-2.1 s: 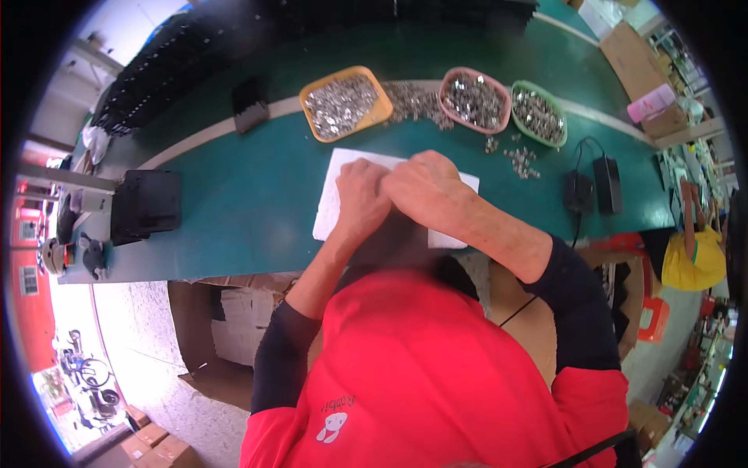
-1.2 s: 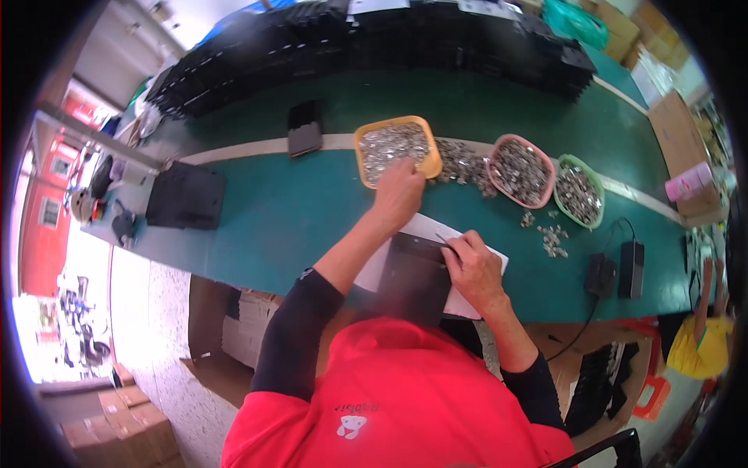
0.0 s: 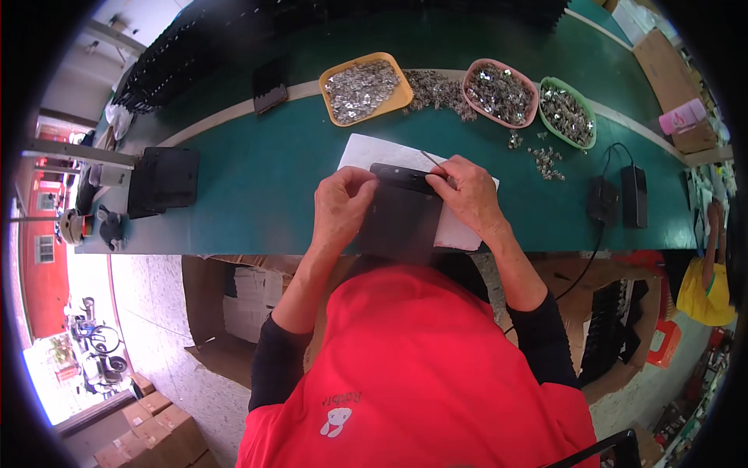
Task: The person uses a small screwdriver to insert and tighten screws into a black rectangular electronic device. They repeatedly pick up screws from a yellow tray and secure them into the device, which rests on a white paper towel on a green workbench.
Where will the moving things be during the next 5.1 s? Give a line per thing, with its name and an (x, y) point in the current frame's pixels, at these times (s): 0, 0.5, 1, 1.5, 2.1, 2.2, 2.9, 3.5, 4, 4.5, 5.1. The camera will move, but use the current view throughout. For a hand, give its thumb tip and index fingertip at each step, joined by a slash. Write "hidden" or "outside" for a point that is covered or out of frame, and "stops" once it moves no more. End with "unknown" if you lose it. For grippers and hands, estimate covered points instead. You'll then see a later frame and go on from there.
small yellow-handled screwdriver: (443, 171) (439, 178) (436, 181) (437, 179) (414, 189) (410, 189) (400, 184) (404, 181) (407, 183) (401, 184) (405, 179)
right hand: (432, 179)/(436, 175) (428, 183)/(434, 180) (428, 185)/(433, 181) (429, 182)/(434, 184) (430, 199)/(421, 188) (425, 196)/(414, 184) (410, 190)/(402, 179) (419, 189)/(411, 182) (423, 191)/(412, 183) (418, 198)/(413, 191) (419, 181)/(411, 179)

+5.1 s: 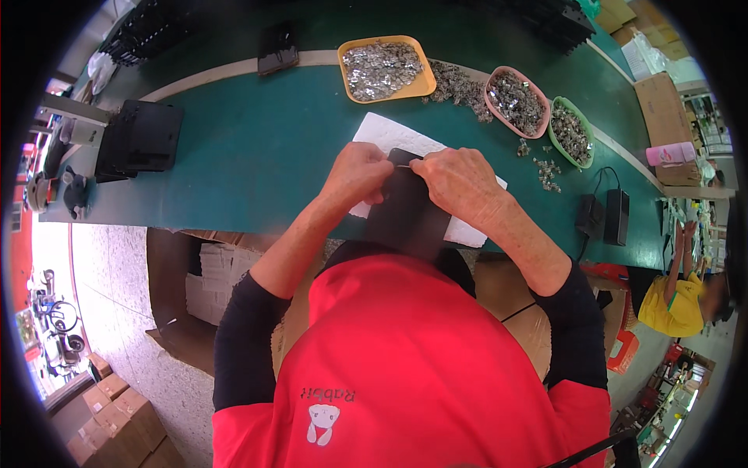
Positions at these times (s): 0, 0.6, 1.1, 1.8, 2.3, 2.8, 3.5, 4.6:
black rectangular plastic panel: (410, 207) (403, 217) (404, 204) (403, 191) (455, 143) (397, 175) stops
small yellow-handled screwdriver: (416, 168) hidden hidden (462, 158) (474, 159) (469, 163) (442, 205) (489, 186)
left hand: (387, 167)/(386, 172) (382, 169)/(385, 174) (382, 159)/(377, 166) (377, 151)/(368, 157) (427, 165)/(437, 165) (414, 230)/(421, 217) (417, 213)/(419, 196) (427, 211)/(425, 178)
right hand: (431, 174)/(421, 169) (415, 189)/(417, 190) (419, 169)/(417, 170) (463, 162)/(456, 166) (471, 162)/(463, 165) (468, 170)/(467, 171) (450, 206)/(452, 210) (483, 177)/(477, 171)

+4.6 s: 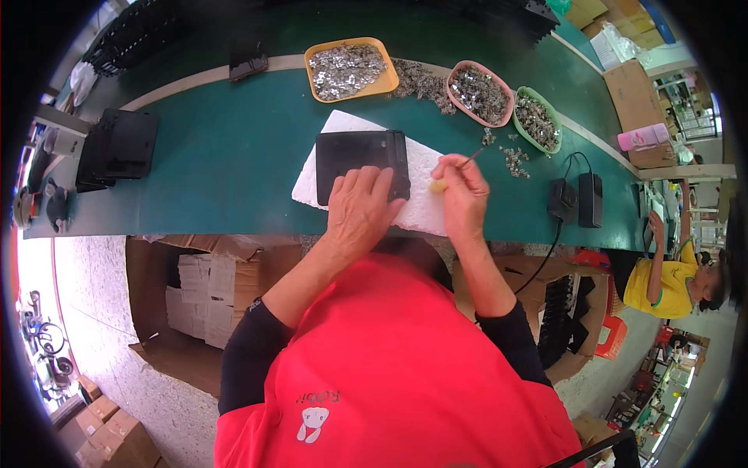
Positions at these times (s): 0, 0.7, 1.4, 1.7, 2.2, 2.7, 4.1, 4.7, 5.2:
black rectangular plastic panel: (362, 165) (362, 167) (361, 167) (361, 170) (355, 168) (344, 160) (369, 182) (409, 113) (410, 99)
small yellow-handled screwdriver: (453, 173) (422, 179) (436, 126) (401, 116) (426, 132) (377, 117) hidden hidden (478, 157)
left hand: (394, 203)/(390, 171) (398, 206)/(392, 167) (402, 204)/(398, 159) (405, 204)/(397, 159) (397, 204)/(391, 159) (388, 196)/(378, 163) (362, 222)/(374, 200) (363, 114)/(361, 101) (367, 81)/(372, 79)
right hand: (447, 165)/(440, 160) (410, 178)/(409, 164) (420, 124)/(421, 123) (394, 117)/(400, 115) (419, 127)/(416, 128) (368, 125)/(375, 123) (405, 149)/(404, 145) (431, 154)/(428, 153) (449, 153)/(444, 160)

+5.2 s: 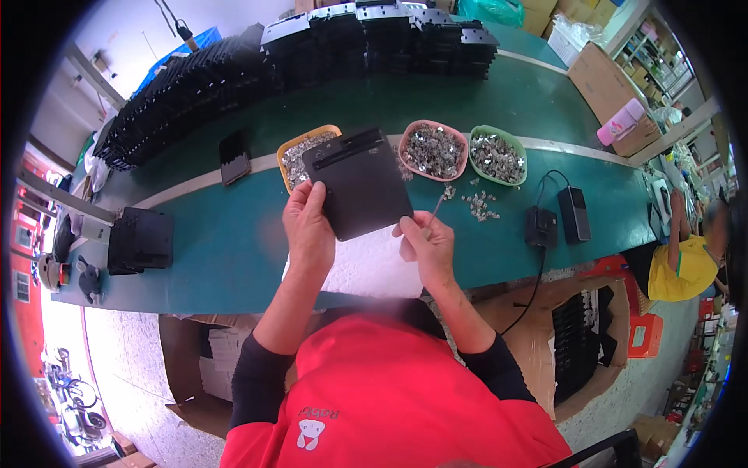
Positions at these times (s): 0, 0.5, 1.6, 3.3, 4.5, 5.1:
black rectangular plastic panel: (358, 184) (458, 37) hidden hidden hidden hidden
black rectangular plastic panel: (146, 238) (146, 238) (146, 238) (341, 269) (349, 246) (349, 246)
small yellow-handled screwdriver: (431, 218) (500, 77) (440, 62) (506, 220) (403, 251) (404, 243)
left hand: (318, 178)/(323, 174) (381, 256)/(384, 241) (384, 250)/(381, 236) (372, 246)/(365, 230) (377, 249)/(383, 247) (379, 261)/(380, 255)
right hand: (403, 221)/(401, 228) (493, 58)/(490, 61) (423, 52)/(422, 61) (497, 220)/(499, 219) (390, 251)/(389, 241) (389, 257)/(391, 261)

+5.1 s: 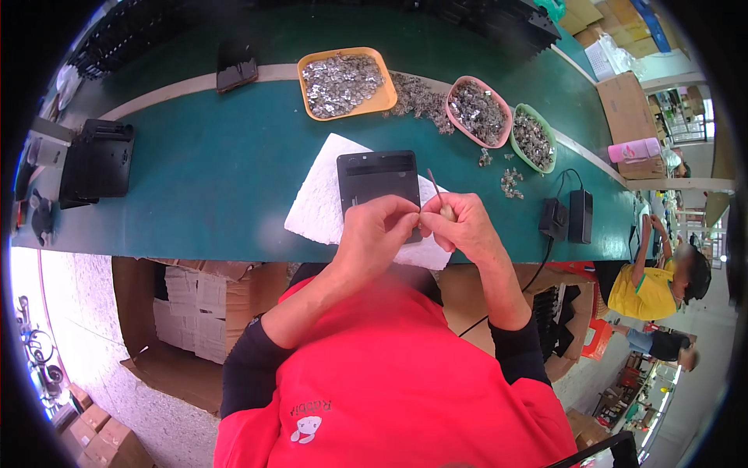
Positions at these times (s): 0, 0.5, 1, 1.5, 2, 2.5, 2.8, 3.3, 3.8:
black rectangular plastic panel: (379, 193) (380, 195) (380, 194) (380, 194) (380, 196) (378, 206) (374, 223) stops
small yellow-handled screwdriver: (443, 204) (436, 159) (432, 162) (432, 164) (428, 155) (415, 147) (389, 159) (392, 190) (384, 188)
small silver metal clip: (420, 213) (416, 165) (416, 169) (415, 169) (407, 170) hidden hidden hidden hidden
left hand: (412, 218)/(412, 210) (414, 242)/(414, 203) (413, 233)/(410, 201) (413, 233)/(417, 199) (413, 241)/(414, 202) (385, 191)/(376, 152) (369, 194)/(353, 170) (367, 195)/(349, 175) (368, 194)/(352, 176)
right hand: (423, 215)/(422, 220) (421, 165)/(424, 172) (420, 166)/(426, 171) (419, 167)/(425, 172) (412, 166)/(417, 163) (400, 165)/(401, 158) (378, 173)/(379, 167) (402, 202)/(391, 182) (403, 220)/(388, 179)

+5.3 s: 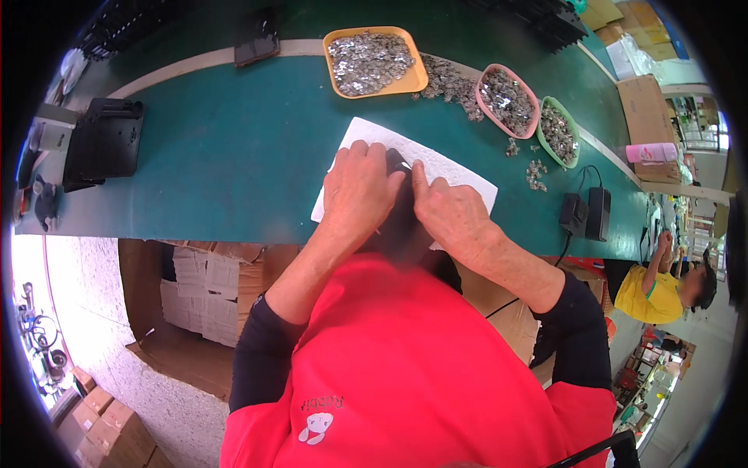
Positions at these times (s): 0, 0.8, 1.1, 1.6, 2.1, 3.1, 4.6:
black rectangular plastic panel: (402, 211) (390, 200) (392, 200) (391, 199) (387, 200) (391, 200) (391, 194)
small yellow-handled screwdriver: (414, 172) (373, 183) (373, 182) (373, 181) (372, 176) hidden hidden
left hand: (395, 175)/(379, 157) (358, 183)/(341, 174) (361, 185)/(343, 173) (365, 189)/(354, 171) (364, 186)/(352, 171) (367, 187)/(353, 172) (355, 187)/(346, 167)
right hand: (438, 202)/(419, 165) (401, 205)/(380, 176) (400, 208)/(379, 176) (397, 210)/(383, 178) (400, 195)/(381, 172) (394, 204)/(376, 178) (408, 172)/(405, 169)

